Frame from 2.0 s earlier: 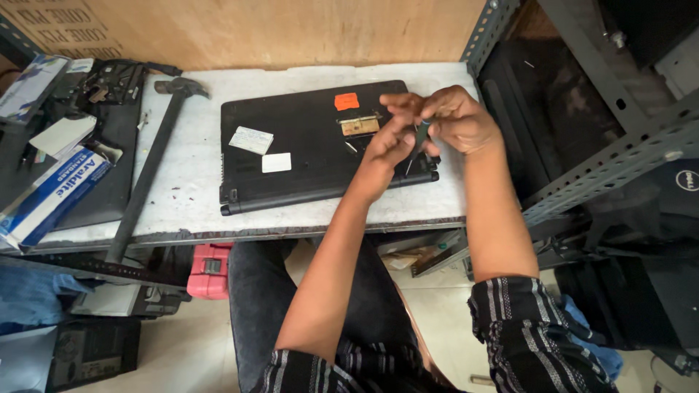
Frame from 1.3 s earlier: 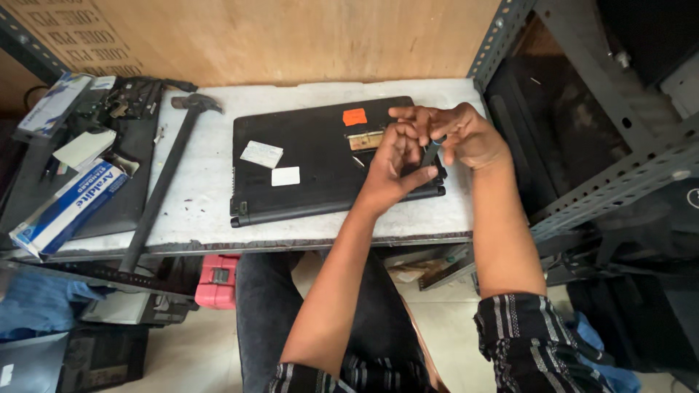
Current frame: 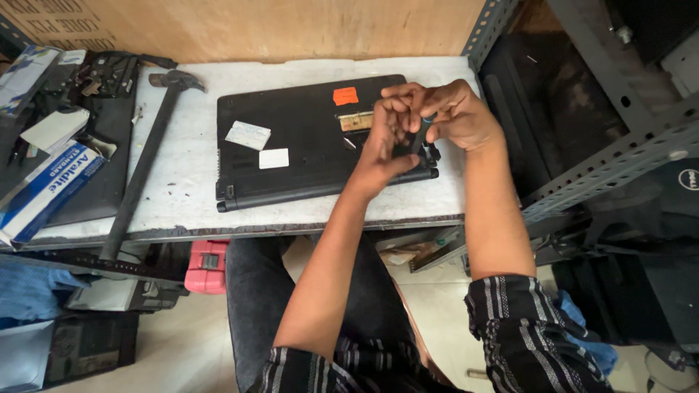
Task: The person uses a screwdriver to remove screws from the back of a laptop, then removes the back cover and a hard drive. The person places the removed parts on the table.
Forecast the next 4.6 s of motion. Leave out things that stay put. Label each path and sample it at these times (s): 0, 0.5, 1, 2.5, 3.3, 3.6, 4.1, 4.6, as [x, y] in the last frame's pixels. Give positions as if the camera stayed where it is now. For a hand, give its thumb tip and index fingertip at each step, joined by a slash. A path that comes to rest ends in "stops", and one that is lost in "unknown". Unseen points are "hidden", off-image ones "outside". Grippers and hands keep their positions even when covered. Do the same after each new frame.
dark-handled screwdriver: [417, 142] [426, 134] [423, 108] hidden [353, 69] [350, 76] [364, 84] [363, 108]
left hand: [414, 161]/[405, 112] [393, 133]/[394, 107] [399, 161]/[379, 139] [189, 172]/[178, 173] [165, 166]/[161, 170] [172, 167]/[167, 171] [170, 169]/[164, 170] [94, 221]/[77, 220]
right hand: [432, 141]/[425, 116] [444, 122]/[442, 95] [446, 85]/[450, 56] [337, 55]/[331, 61] [343, 67]/[336, 64] [338, 82]/[336, 73] [354, 114]/[363, 101] [360, 146]/[372, 124]

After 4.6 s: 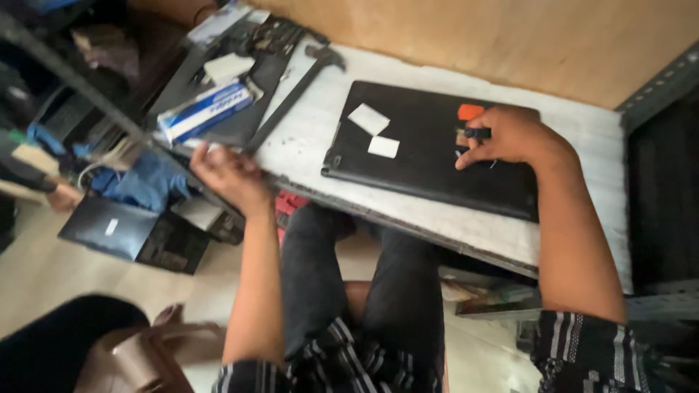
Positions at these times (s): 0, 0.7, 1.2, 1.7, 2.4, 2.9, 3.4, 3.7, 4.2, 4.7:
dark-handled screwdriver: [481, 133] [435, 145] [436, 144] [437, 141] [441, 135] [441, 136] [442, 132] [454, 130] [450, 132] [438, 149]
left hand: [221, 150]/[210, 145] [404, 203]/[394, 166] [401, 201]/[394, 169] [428, 206]/[415, 172] [470, 198]/[450, 166] [461, 198]/[446, 172] [396, 194]/[374, 151] [395, 188]/[376, 152] [391, 188]/[377, 157] [380, 189]/[373, 158]
right hand: [461, 169]/[483, 152] [405, 163]/[428, 147] [410, 165]/[437, 154] [413, 162]/[437, 149] [433, 146]/[438, 142] [420, 155]/[441, 147] [421, 156]/[437, 132] [433, 155]/[450, 140] [430, 158]/[444, 134] [418, 164]/[414, 155]

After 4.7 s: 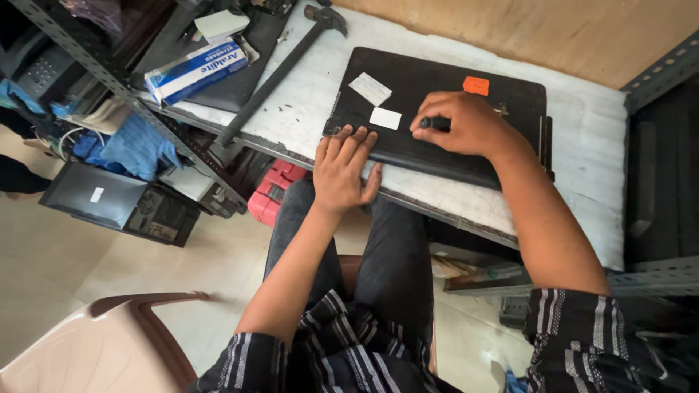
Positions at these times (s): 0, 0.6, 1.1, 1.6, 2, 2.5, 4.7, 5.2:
dark-handled screwdriver: [439, 123] [428, 124] [427, 122] [424, 123] [433, 118] [497, 79] hidden hidden
left hand: [378, 163]/[372, 131] [382, 166]/[379, 134] [473, 211]/[457, 154] [483, 211]/[466, 158] [485, 209]/[476, 160] [458, 178]/[471, 151] unknown
right hand: [417, 138]/[414, 129] [412, 136]/[412, 125] [415, 134]/[413, 121] [415, 135]/[411, 123] [415, 132]/[417, 120] [472, 80]/[490, 80] unknown

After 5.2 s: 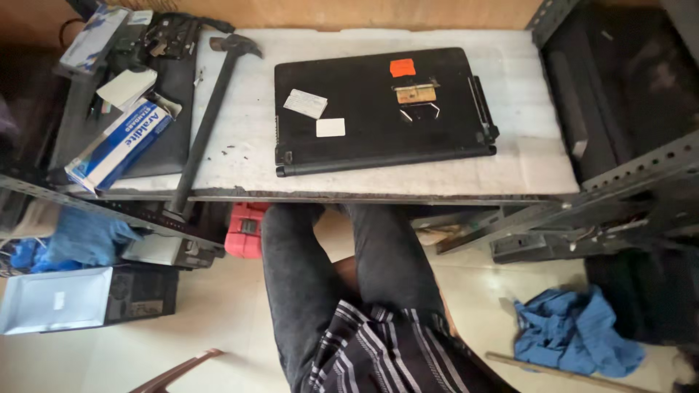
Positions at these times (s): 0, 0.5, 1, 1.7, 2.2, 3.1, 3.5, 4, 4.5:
dark-handled screwdriver: hidden [470, 157] [411, 99] [378, 123] [386, 115] [388, 127] [393, 139] [444, 131] [448, 136]

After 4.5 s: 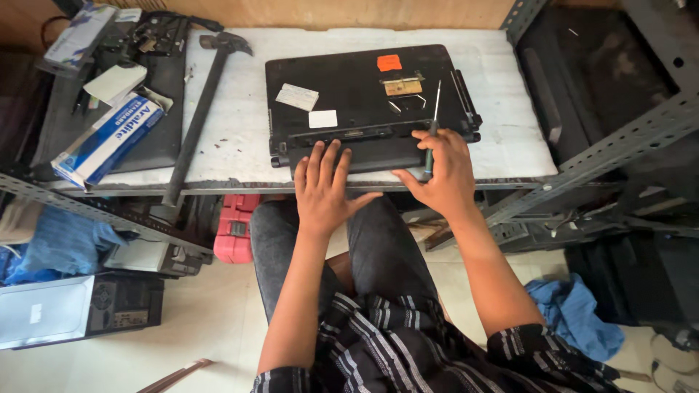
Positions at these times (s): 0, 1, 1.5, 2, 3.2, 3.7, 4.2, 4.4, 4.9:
dark-handled screwdriver: [434, 129] [443, 137] [448, 131] [469, 125] [481, 29] hidden hidden hidden [463, 61]
long black laptop battery: [360, 156] [360, 158] [362, 157] [367, 154] [362, 161] [362, 161] [368, 160] [373, 160] [401, 114]
left hand: [378, 192]/[345, 152] [364, 204]/[368, 184] [366, 203]/[372, 183] [360, 206]/[365, 185] [349, 206]/[342, 204] [338, 204]/[328, 191] [367, 186]/[348, 141] [365, 187]/[350, 148] [369, 141]/[393, 119]
right hand: [395, 171]/[421, 145] [411, 170]/[429, 149] [412, 174]/[435, 145] [415, 160]/[449, 133] [460, 33]/[474, 14] [475, 29]/[486, 21] [441, 50]/[455, 39] [396, 82]/[400, 70] [406, 170]/[353, 134]

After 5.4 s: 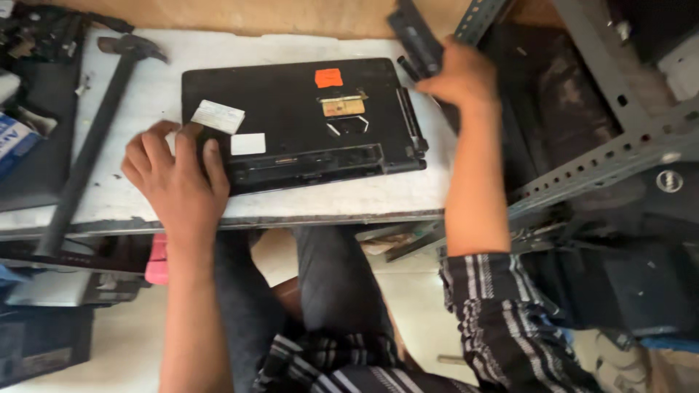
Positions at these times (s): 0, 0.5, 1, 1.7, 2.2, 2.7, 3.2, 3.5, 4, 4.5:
black laptop: [299, 122] [299, 122] [299, 122] [296, 119] [295, 109] [287, 129] [319, 144] [332, 148] [326, 128] [303, 137]
long black laptop battery: [435, 66] [442, 93] [438, 112] stops
left hand: [213, 144]/[198, 129] [230, 150]/[214, 140] [201, 143]/[172, 141] [334, 204]/[269, 175] [304, 151]/[231, 109] [318, 198]/[256, 128] [311, 163]/[257, 117] [302, 149]/[250, 117] [276, 144]/[257, 128] [263, 185]/[246, 147]
right hand: [419, 89]/[444, 51] [429, 93]/[458, 90] [391, 107]/[407, 104] [372, 72]/[381, 48] [383, 62]/[401, 66] [405, 108]/[426, 118] [407, 157]/[440, 161] [387, 227]/[437, 173] [372, 207]/[416, 154] [342, 204]/[379, 161]

